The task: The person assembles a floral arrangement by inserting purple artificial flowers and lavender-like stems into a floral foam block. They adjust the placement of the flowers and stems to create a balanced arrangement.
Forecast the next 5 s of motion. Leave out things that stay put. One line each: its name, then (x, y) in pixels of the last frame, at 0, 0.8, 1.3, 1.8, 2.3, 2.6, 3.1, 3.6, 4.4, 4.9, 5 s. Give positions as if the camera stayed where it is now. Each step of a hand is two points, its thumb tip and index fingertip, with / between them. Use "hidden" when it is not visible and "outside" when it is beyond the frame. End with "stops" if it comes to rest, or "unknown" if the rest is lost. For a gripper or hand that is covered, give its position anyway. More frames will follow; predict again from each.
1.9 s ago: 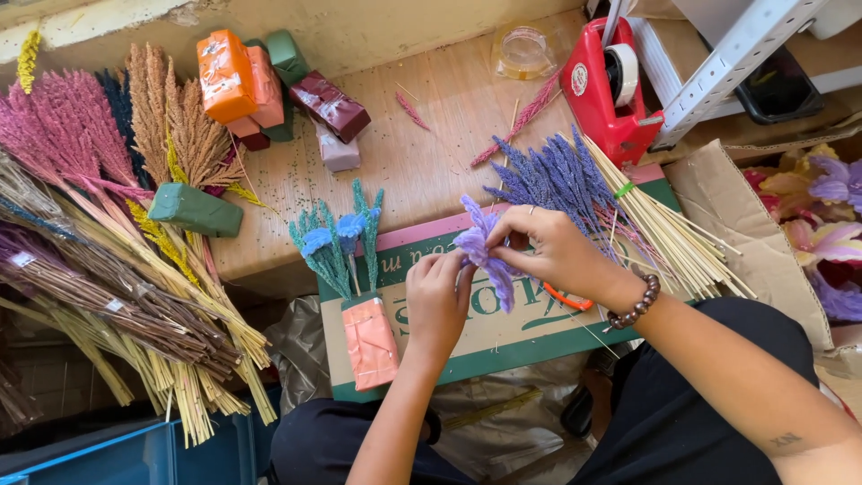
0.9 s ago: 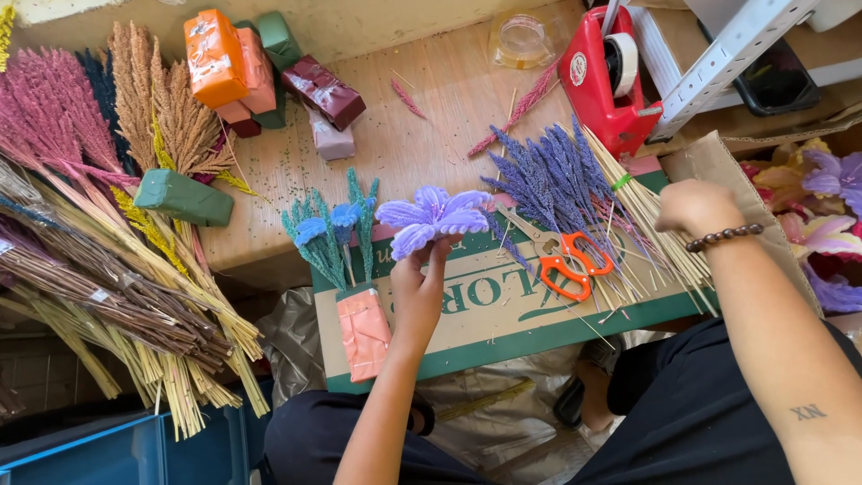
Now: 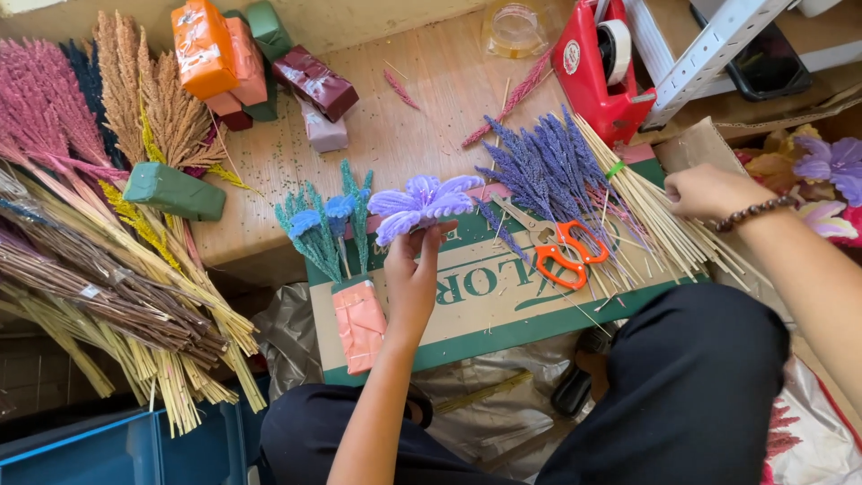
purple artificial flower: (423, 206) (424, 202) (422, 196) (423, 195) (427, 197) (455, 206) (469, 215) (471, 207) (474, 208) (460, 204) (459, 202)
wooden skewer: hidden (545, 281) (488, 335) (479, 331) (467, 327) (468, 322) (466, 314) (492, 322) (483, 327) (476, 328) (474, 329)
left hand: (433, 230)/(444, 225) (436, 228)/(446, 213) (430, 224)/(438, 212) (435, 225)/(446, 209) (440, 229)/(447, 214) (459, 242)/(468, 231) (470, 253)/(446, 218) (465, 251)/(489, 250) (475, 248)/(489, 253) (461, 247)/(474, 249) (461, 247)/(473, 249)
right hand: (679, 205)/(682, 213) (543, 285)/(542, 277) (483, 360)/(494, 352) (474, 354)/(476, 353) (469, 350)/(470, 348) (480, 230)/(483, 220) (472, 238)/(472, 242) (473, 235)/(471, 233) (470, 236)/(470, 234) (517, 194)/(514, 187) (574, 123)/(569, 118)

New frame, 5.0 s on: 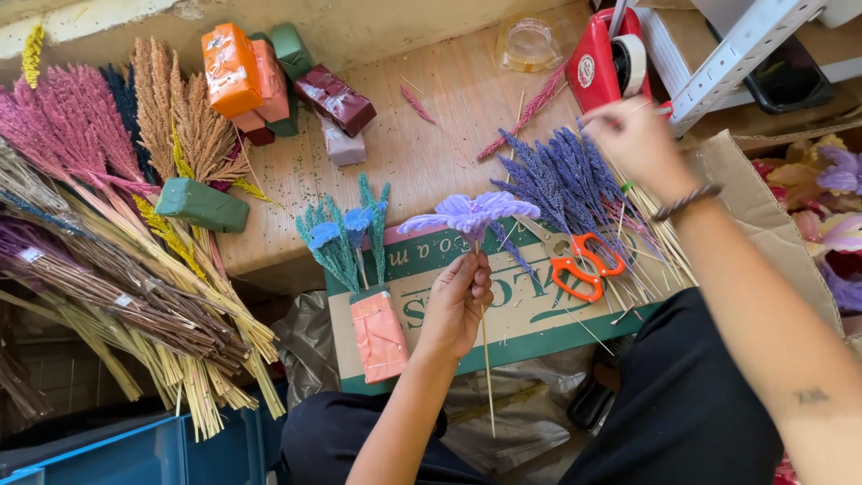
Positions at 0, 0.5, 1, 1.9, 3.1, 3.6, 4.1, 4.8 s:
piece of clear tape: hidden hidden hidden hidden (644, 151) (627, 161) (503, 276) (484, 253)
right hand: (585, 136)/(580, 131) (644, 88)/(642, 100) (663, 93)/(659, 91) (656, 124)/(657, 140) (644, 135)/(641, 143) (633, 160)/(637, 169) (506, 290)/(514, 293) (488, 250)/(507, 266)

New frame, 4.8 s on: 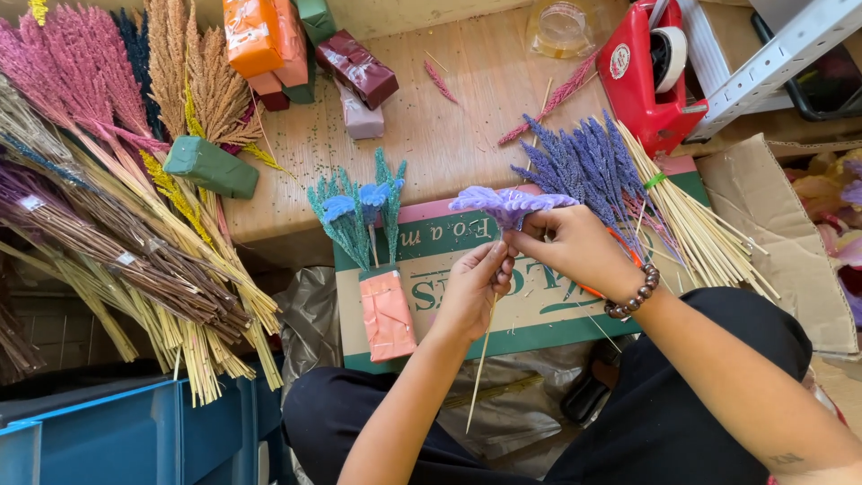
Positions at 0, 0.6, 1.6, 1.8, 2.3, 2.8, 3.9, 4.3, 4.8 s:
wooden skewer: (486, 335) hidden (478, 340) (479, 340) (491, 326) (494, 322) (499, 332) (483, 317) (477, 319)
left hand: (503, 242)/(514, 249) (498, 250)/(515, 249) (489, 239)/(503, 249) (487, 240)/(489, 241) (496, 249)/(496, 240) (492, 249)/(506, 237) (506, 257)/(511, 240) (502, 251)/(504, 239) (502, 254)/(504, 242)

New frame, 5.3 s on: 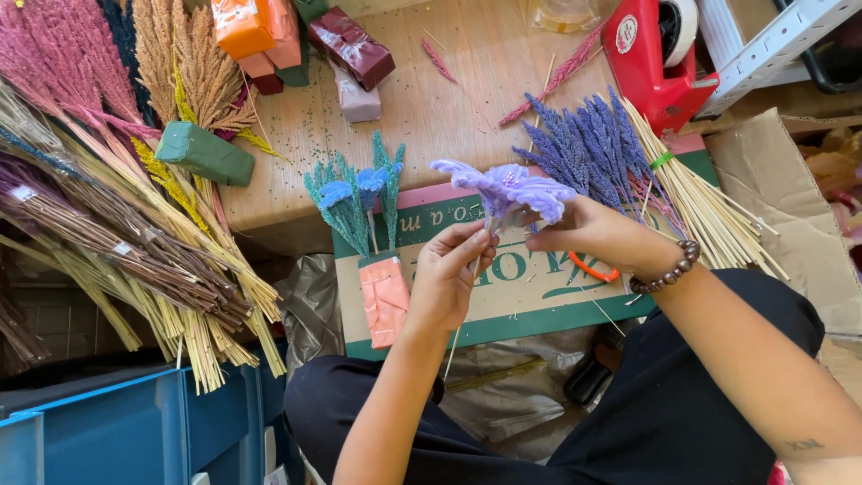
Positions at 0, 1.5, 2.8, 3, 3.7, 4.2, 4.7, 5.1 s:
purple artificial flower: (505, 190) (528, 201) (515, 185) (514, 184) (520, 191) stops
wooden skewer: (467, 302) (484, 320) (496, 308) (499, 303) (504, 296) (495, 291) (492, 320) (473, 330)
left hand: (485, 237)/(488, 222) (512, 248)/(510, 229) (482, 221)/(483, 223) (488, 225)/(492, 225) (497, 231)/(500, 226) (494, 235)/(500, 231) (508, 233)/(509, 227) (505, 234)/(504, 230)
right hand: (521, 246)/(509, 214) (505, 242)/(502, 221) (512, 215)/(512, 221) (510, 217)/(514, 222) (502, 226)/(508, 224) (501, 230)/(509, 231) (504, 219)/(517, 224) (504, 217)/(514, 219)

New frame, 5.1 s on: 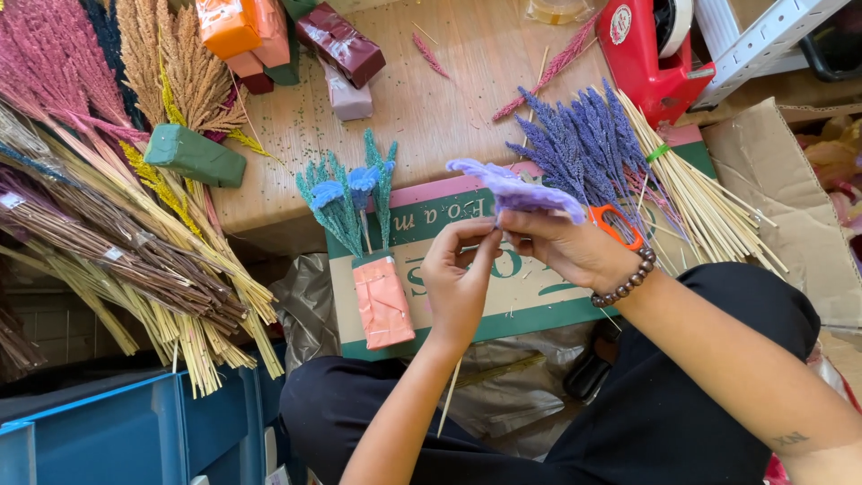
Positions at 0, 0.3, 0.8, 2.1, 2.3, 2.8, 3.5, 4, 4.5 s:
purple artificial flower: (517, 191) (511, 190) (519, 192) (507, 183) (504, 186) (507, 194) (447, 190) (447, 188) (464, 220)
wooden skewer: (466, 331) (471, 336) hidden (499, 320) (493, 318) (492, 307) (505, 291) (509, 295) (513, 315)
left hand: (497, 233)/(496, 229) (498, 233)/(490, 222) (504, 231)/(496, 219) (505, 232)/(493, 209) (508, 230)/(495, 212) (500, 236)/(504, 230) (470, 220)/(468, 215) (461, 212)/(475, 207) (456, 250)/(458, 251)
right hand: (496, 216)/(506, 218) (492, 213)/(505, 217) (492, 214)/(513, 218) (492, 210)/(501, 211) (491, 211)/(501, 213) (478, 220)/(486, 209) (478, 245)/(468, 233) (477, 252)/(472, 264) (488, 281)/(477, 266)

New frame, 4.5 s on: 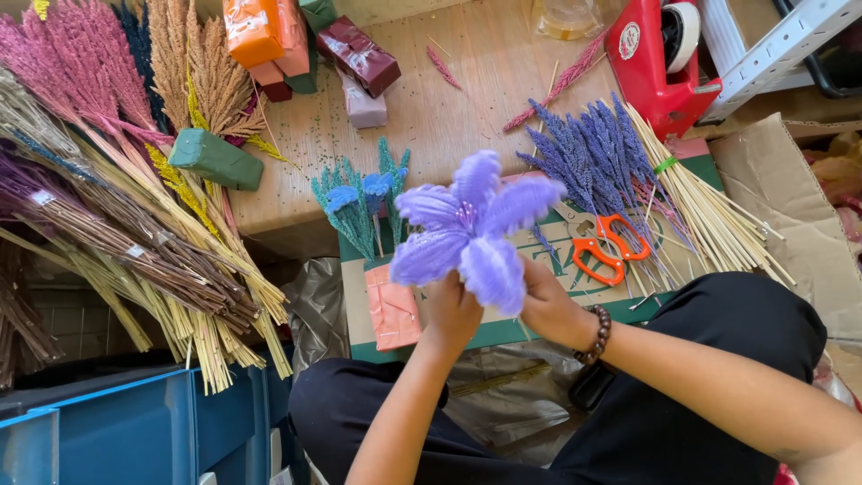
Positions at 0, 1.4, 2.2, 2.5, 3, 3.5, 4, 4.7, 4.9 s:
purple artificial flower: (474, 229) (410, 203) (410, 202) (410, 200) (409, 201) (409, 201) (412, 202) (430, 205) (465, 210)
wooden skewer: (521, 323) (460, 318) (459, 322) (459, 321) (457, 320) (458, 319) (457, 320) (472, 324) (488, 338)
piece of clear tape: hidden hidden hidden hidden hidden hidden (695, 107) (560, 201) (536, 259)
left hand: (465, 258)/(467, 259) (426, 232)/(438, 234) (426, 231)/(439, 230) (425, 231)/(439, 229) (425, 231)/(439, 227) (424, 230)/(438, 228) (426, 230)/(438, 230) (453, 227)/(459, 230) (509, 247)/(488, 243)
right hand: (497, 289)/(487, 274) (704, 72)/(696, 86) (716, 99)/(710, 122) (709, 94)/(709, 123) (698, 104)/(703, 129) (691, 106)/(699, 128) (690, 108)/(696, 130) (577, 225)/(567, 220) (547, 268)/(542, 268)

